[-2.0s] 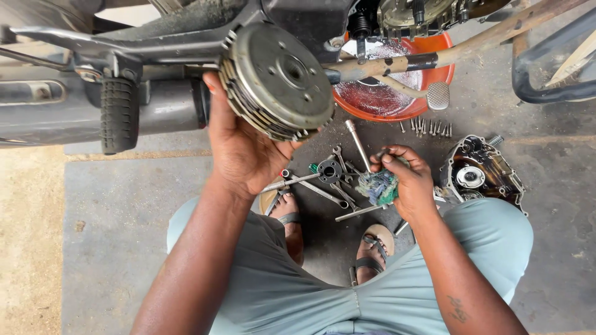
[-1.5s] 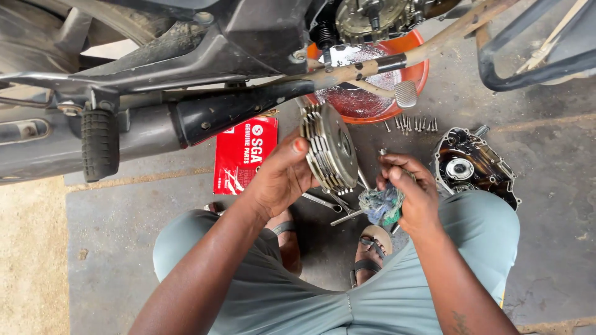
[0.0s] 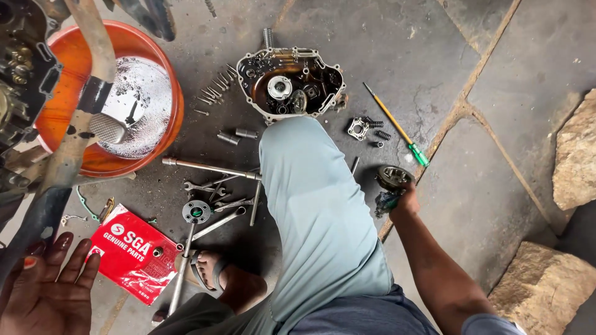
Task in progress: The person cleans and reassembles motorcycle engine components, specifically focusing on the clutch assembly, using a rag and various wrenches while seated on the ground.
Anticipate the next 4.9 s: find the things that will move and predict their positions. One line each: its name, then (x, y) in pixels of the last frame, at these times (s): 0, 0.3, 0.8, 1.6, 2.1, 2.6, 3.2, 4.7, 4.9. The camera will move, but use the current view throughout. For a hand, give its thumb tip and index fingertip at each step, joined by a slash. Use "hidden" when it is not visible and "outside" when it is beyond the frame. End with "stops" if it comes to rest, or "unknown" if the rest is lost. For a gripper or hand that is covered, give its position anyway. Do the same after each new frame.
round clutch plate pack: (395, 179) (383, 175) stops
green and blue cleaning rag: (386, 202) (385, 216) (340, 133) (198, 198) (206, 192) (186, 180) (117, 186) outside outside
clutch basket with ring gear: outside outside outside outside outside outside outside outside (13, 139)
left hand: (29, 255)/(44, 244) (37, 254)/(46, 242) (106, 222)/(121, 200) (134, 246)/(141, 252) (149, 236)/(150, 240) (155, 198)/(169, 198) (119, 179)/(115, 182) outside outside
right hand: (409, 179)/(402, 181) (380, 185)/(376, 201) (330, 90)/(321, 83) (157, 173)/(150, 163) (174, 171)/(168, 162) (169, 144)/(170, 148) (164, 172)/(154, 153) (13, 112)/(90, 71) (68, 128)/(117, 89)

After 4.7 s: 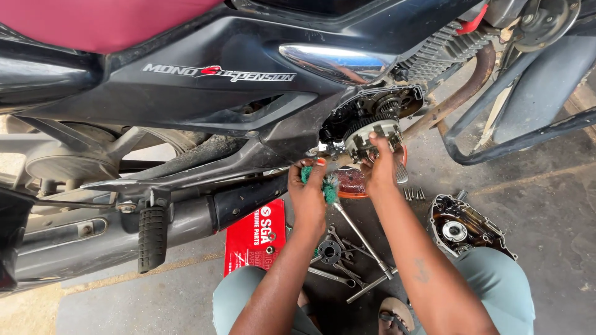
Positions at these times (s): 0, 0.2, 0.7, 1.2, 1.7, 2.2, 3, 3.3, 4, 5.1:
green and blue cleaning rag: (323, 184) (328, 185) (337, 184) (363, 209) (365, 161) (352, 141) (368, 250) (366, 259) (362, 271) (456, 235)
clutch basket with ring gear: (372, 140) (387, 159) (397, 177) (398, 213) (410, 235) (435, 229) (398, 250) (394, 257) (359, 227) (370, 226)
left hand: (319, 160)/(313, 162) (312, 155)/(318, 162) (343, 172)/(341, 165) (378, 191)/(376, 187) (366, 137)/(366, 140) (342, 117)/(342, 124) (393, 280)/(375, 214) (388, 282)/(372, 222) (328, 231)/(356, 217) (337, 225)/(364, 215)
right hand: (372, 141)/(398, 144) (392, 166)/(407, 162) (414, 189)/(399, 169) (415, 228)/(395, 204) (438, 255)/(417, 238) (466, 249)/(432, 219) (414, 278)/(392, 236) (410, 282)/(389, 234) (377, 262)/(372, 237) (493, 246)/(457, 218)

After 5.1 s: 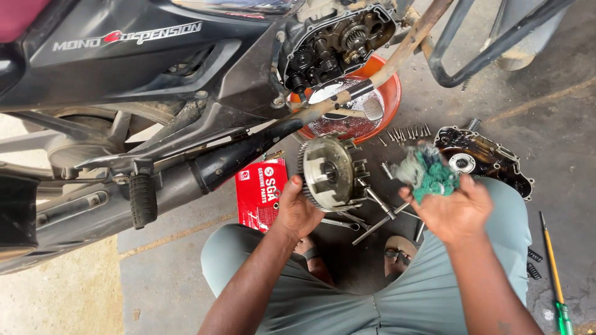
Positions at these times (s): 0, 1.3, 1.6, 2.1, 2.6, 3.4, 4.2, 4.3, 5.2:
green and blue cleaning rag: (426, 173) (354, 205) (362, 211) (406, 206) (380, 235) (403, 236) (385, 240) stops
clutch basket with ring gear: (328, 173) (340, 187) (340, 191) (344, 189) (360, 200) (379, 191) (370, 198) (368, 198) (367, 202)
left hand: (293, 175)/(330, 165) (317, 179)/(339, 179) (315, 180)/(337, 179) (321, 180)/(338, 174) (348, 206)/(334, 159) (365, 238)/(353, 159) (359, 235)/(355, 160) (358, 235)/(355, 161) (358, 237)/(357, 165)
right hand: (464, 178)/(429, 155) (358, 216)/(347, 198) (374, 208)/(361, 202) (419, 169)/(411, 184) (382, 220)/(370, 180) (429, 195)/(386, 175) (420, 207)/(378, 191) (417, 210)/(376, 190) (395, 203)/(374, 190)

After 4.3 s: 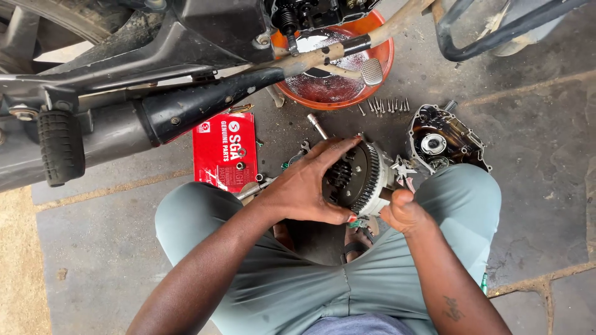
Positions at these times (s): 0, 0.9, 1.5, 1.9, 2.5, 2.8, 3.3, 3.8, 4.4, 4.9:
green and blue cleaning rag: (363, 223) (366, 225) (367, 214) (411, 176) (377, 208) (380, 198) (367, 194) (364, 195) (360, 190) (360, 188)
clutch basket with ring gear: (359, 179) (357, 183) (350, 171) (309, 126) (334, 151) (352, 141) (344, 140) (341, 140) (342, 143) (344, 145)
left hand: (349, 221)/(358, 134) (346, 222)/(357, 139) (343, 196)/(339, 126) (277, 117)/(316, 115) (297, 137)/(340, 143) (317, 129)/(327, 134) (329, 145)/(320, 147) (327, 144)/(316, 140) (329, 139)/(315, 141) (325, 132)/(316, 126)
right hand: (409, 197)/(362, 169) (386, 187)/(362, 169) (396, 170)/(359, 164) (418, 144)/(393, 140) (377, 174)/(370, 167) (380, 170)/(370, 163) (367, 169)/(363, 162) (362, 167)/(358, 165) stops

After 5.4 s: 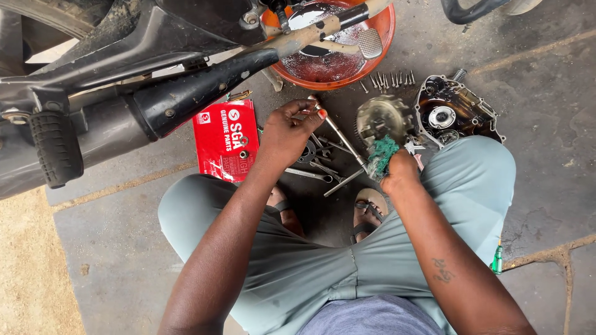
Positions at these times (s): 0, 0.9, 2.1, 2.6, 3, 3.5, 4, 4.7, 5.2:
green and blue cleaning rag: (381, 155) (343, 157) (314, 123) (334, 133) (292, 124) (358, 131) (356, 144) (293, 122) (373, 117)
clutch basket with ring gear: (384, 123) (336, 138) (331, 136) stops
left hand: (324, 115)/(315, 106) (327, 114)/(318, 105) (296, 96)/(326, 111) (341, 143)/(338, 116) (295, 104)/(286, 108) (318, 126)/(315, 113) (337, 139)/(334, 121) (307, 125)/(304, 126) (308, 111)/(300, 112)
right hand: (393, 149)/(383, 141) (346, 143)/(349, 150) (317, 160)/(308, 138) (356, 130)/(345, 130) (362, 126)/(352, 128) (365, 136)/(366, 128) (363, 143)/(365, 120) (412, 127)/(354, 110) (356, 127)/(366, 127)

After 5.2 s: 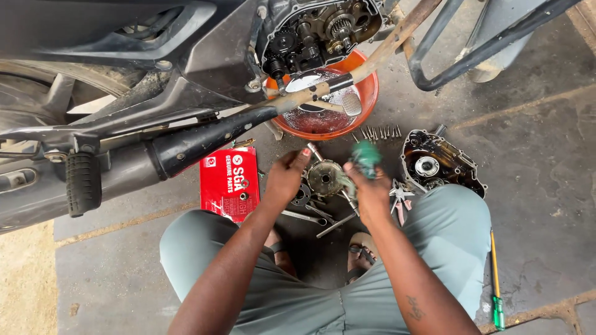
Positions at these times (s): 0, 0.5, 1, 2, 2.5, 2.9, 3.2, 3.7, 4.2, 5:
green and blue cleaning rag: (364, 159) (355, 167) (355, 175) (327, 172) (360, 166) (356, 176) (327, 167) (311, 168) (354, 176) (353, 162)
left hand: (307, 153)/(301, 153) (316, 165)/(309, 153) (319, 168)/(309, 148) (319, 184)/(321, 158) (311, 160)/(312, 143) (331, 174)/(330, 148) (317, 179)/(330, 154) (315, 153)/(314, 168) (311, 143)/(310, 138) (298, 137)/(312, 140)
right hand: (349, 168)/(359, 168) (361, 178)/(358, 158) (362, 173)/(360, 170) (340, 170)/(325, 174) (351, 165)/(358, 161) (379, 150)/(359, 160) (362, 158)/(327, 169) (355, 156)/(335, 164) (354, 162)/(364, 168) (377, 155)/(359, 149)

